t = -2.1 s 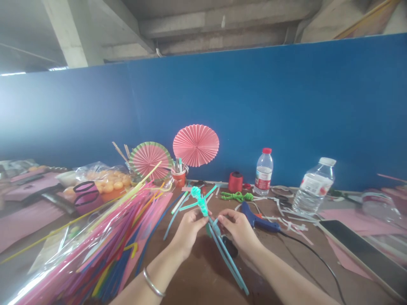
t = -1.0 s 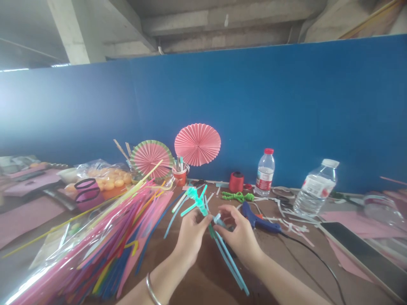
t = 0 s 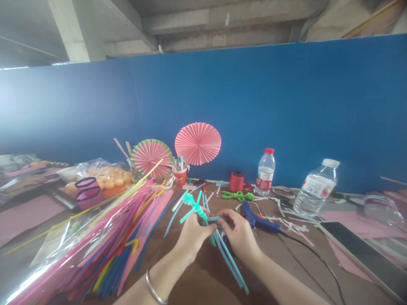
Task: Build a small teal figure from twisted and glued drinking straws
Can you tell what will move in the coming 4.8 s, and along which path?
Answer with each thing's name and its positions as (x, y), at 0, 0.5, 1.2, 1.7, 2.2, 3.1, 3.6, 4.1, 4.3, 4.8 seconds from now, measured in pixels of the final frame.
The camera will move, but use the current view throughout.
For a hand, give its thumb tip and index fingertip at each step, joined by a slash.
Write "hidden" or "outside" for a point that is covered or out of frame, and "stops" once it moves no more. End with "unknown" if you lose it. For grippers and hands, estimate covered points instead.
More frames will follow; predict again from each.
right hand: (221, 219)/(219, 217) (219, 220)/(219, 219) (218, 224)/(218, 226) (218, 220)/(217, 223) (220, 218)/(221, 221) (216, 220)/(211, 227) (217, 220)/(216, 229) (217, 221)/(218, 226) (217, 221)/(221, 225) (218, 221)/(223, 225)

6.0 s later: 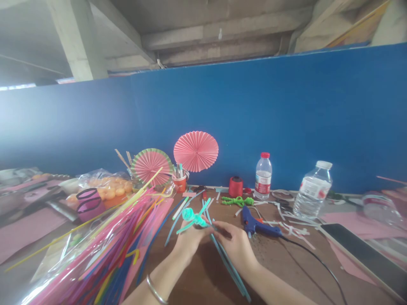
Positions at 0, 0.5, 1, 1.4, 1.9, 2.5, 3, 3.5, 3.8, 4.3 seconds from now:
teal pipe-cleaner figure: (200, 221) (204, 222) (204, 221) (204, 221) (202, 216) (207, 213) (208, 214) (203, 220) (201, 222) (199, 225)
left hand: (213, 228)/(208, 223) (212, 225)/(212, 226) (213, 226)/(214, 230) (213, 228)/(213, 229) (212, 224)/(213, 225) (217, 232)/(215, 222) (216, 230)/(216, 222) (213, 229)/(211, 224) stops
right hand: (216, 231)/(212, 224) (214, 231)/(212, 227) (215, 230)/(217, 231) (216, 230)/(218, 232) (218, 225)/(219, 229) (219, 224)/(221, 229) (219, 225)/(221, 228) (217, 229)/(219, 230) (216, 231)/(217, 230) (218, 232)/(217, 234)

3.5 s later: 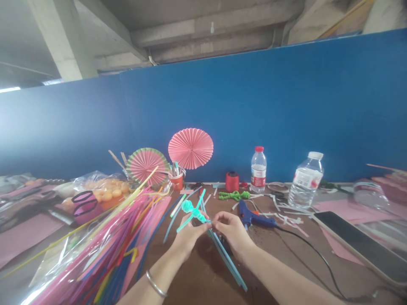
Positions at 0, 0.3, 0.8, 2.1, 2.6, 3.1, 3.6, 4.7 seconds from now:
teal pipe-cleaner figure: (199, 216) (197, 218) (195, 221) (203, 233) (196, 212) (194, 211) (199, 215) hidden
left hand: (209, 224)/(207, 219) (209, 224)/(206, 220) (210, 224)/(206, 221) (213, 228)/(212, 226) (205, 216)/(204, 216) (203, 215)/(206, 219) (205, 219)/(207, 222) unknown
right hand: (213, 224)/(215, 225) (212, 225)/(213, 224) (214, 226)/(213, 229) (214, 226)/(216, 223) (214, 218)/(214, 220) (210, 228)/(209, 230) (207, 239)/(206, 236) (215, 241)/(212, 238)

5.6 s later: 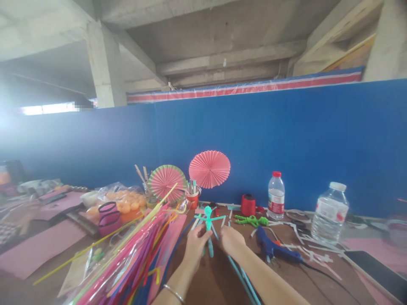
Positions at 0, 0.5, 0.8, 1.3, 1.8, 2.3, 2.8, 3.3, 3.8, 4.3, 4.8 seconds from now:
teal pipe-cleaner figure: (209, 226) (212, 227) (221, 233) (231, 238) (233, 242) (228, 237) (231, 239) (229, 239) (227, 238) (232, 238) (235, 241)
light blue pipe cleaner: (243, 273) (283, 228) (239, 251) (291, 274) (290, 275) (286, 269) (285, 269) (282, 274) (281, 273) (282, 270) (284, 270)
left hand: (213, 231)/(212, 226) (215, 233)/(214, 230) (224, 242)/(223, 239) (233, 247)/(231, 243) (236, 250)/(233, 247) (231, 246)/(230, 243) (234, 245)/(234, 239) (232, 246)/(235, 245) (230, 242)/(231, 248) (236, 250)/(234, 246) (238, 253)/(232, 248)
right hand: (222, 239)/(221, 240) (261, 206)/(253, 200) (251, 250)/(242, 253) (249, 251)/(244, 255) (249, 256)/(247, 264) (253, 262)/(249, 265) (245, 267)/(243, 261) (244, 264)/(243, 265) (243, 271)/(242, 261) (248, 255)/(242, 257) (252, 254)/(250, 260)

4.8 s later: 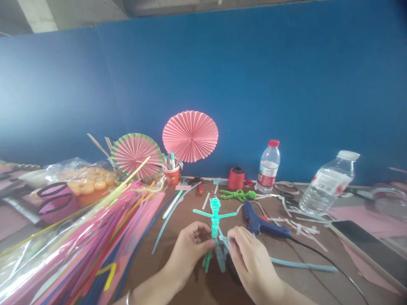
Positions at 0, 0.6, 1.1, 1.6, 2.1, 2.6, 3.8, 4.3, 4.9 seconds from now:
teal pipe-cleaner figure: (215, 226) (217, 230) (224, 237) (226, 238) (227, 233) stops
left hand: (217, 241)/(211, 235) (217, 245)/(216, 237) (215, 254)/(218, 245) (217, 251)/(216, 245) (215, 248)/(214, 246) (216, 244)/(216, 241) (215, 241)/(209, 239) (217, 246)/(219, 243) (215, 240)/(217, 237)
right hand: (235, 242)/(231, 249) (228, 245)/(228, 256) (230, 252)/(231, 265) (230, 251)/(235, 266) (225, 248)/(229, 266) (224, 247)/(227, 264) (226, 247)/(229, 260) (226, 248)/(229, 264) (224, 243)/(226, 253)

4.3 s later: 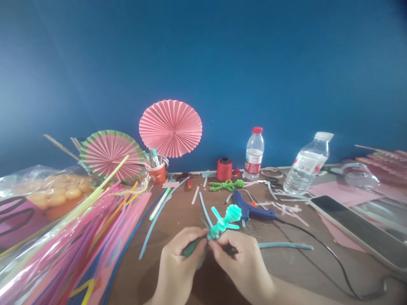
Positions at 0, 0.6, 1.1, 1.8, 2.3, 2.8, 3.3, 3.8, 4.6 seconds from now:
teal pipe-cleaner figure: (218, 229) (216, 228) (215, 234) (215, 242) (208, 231) (225, 261) (197, 267) (204, 225) (223, 259)
light blue pipe cleaner: (263, 245) (263, 246) (263, 247) (263, 245) (223, 235) (215, 224) (244, 204) (237, 218) (210, 232)
left hand: (205, 242)/(208, 238) (204, 236)/(206, 233) (211, 246)/(210, 245) (213, 251)/(214, 256) (207, 238)/(213, 242) (214, 264)/(214, 262) (206, 252)/(208, 261) (201, 235)/(195, 242) (215, 260)/(208, 260)
right hand: (215, 242)/(219, 258) (213, 238)/(215, 247) (212, 243)/(212, 243) (209, 254)/(214, 253) (220, 242)/(218, 246) (219, 216)/(220, 218) (199, 231)/(201, 235) (191, 270)/(196, 275) (212, 220)/(216, 222)

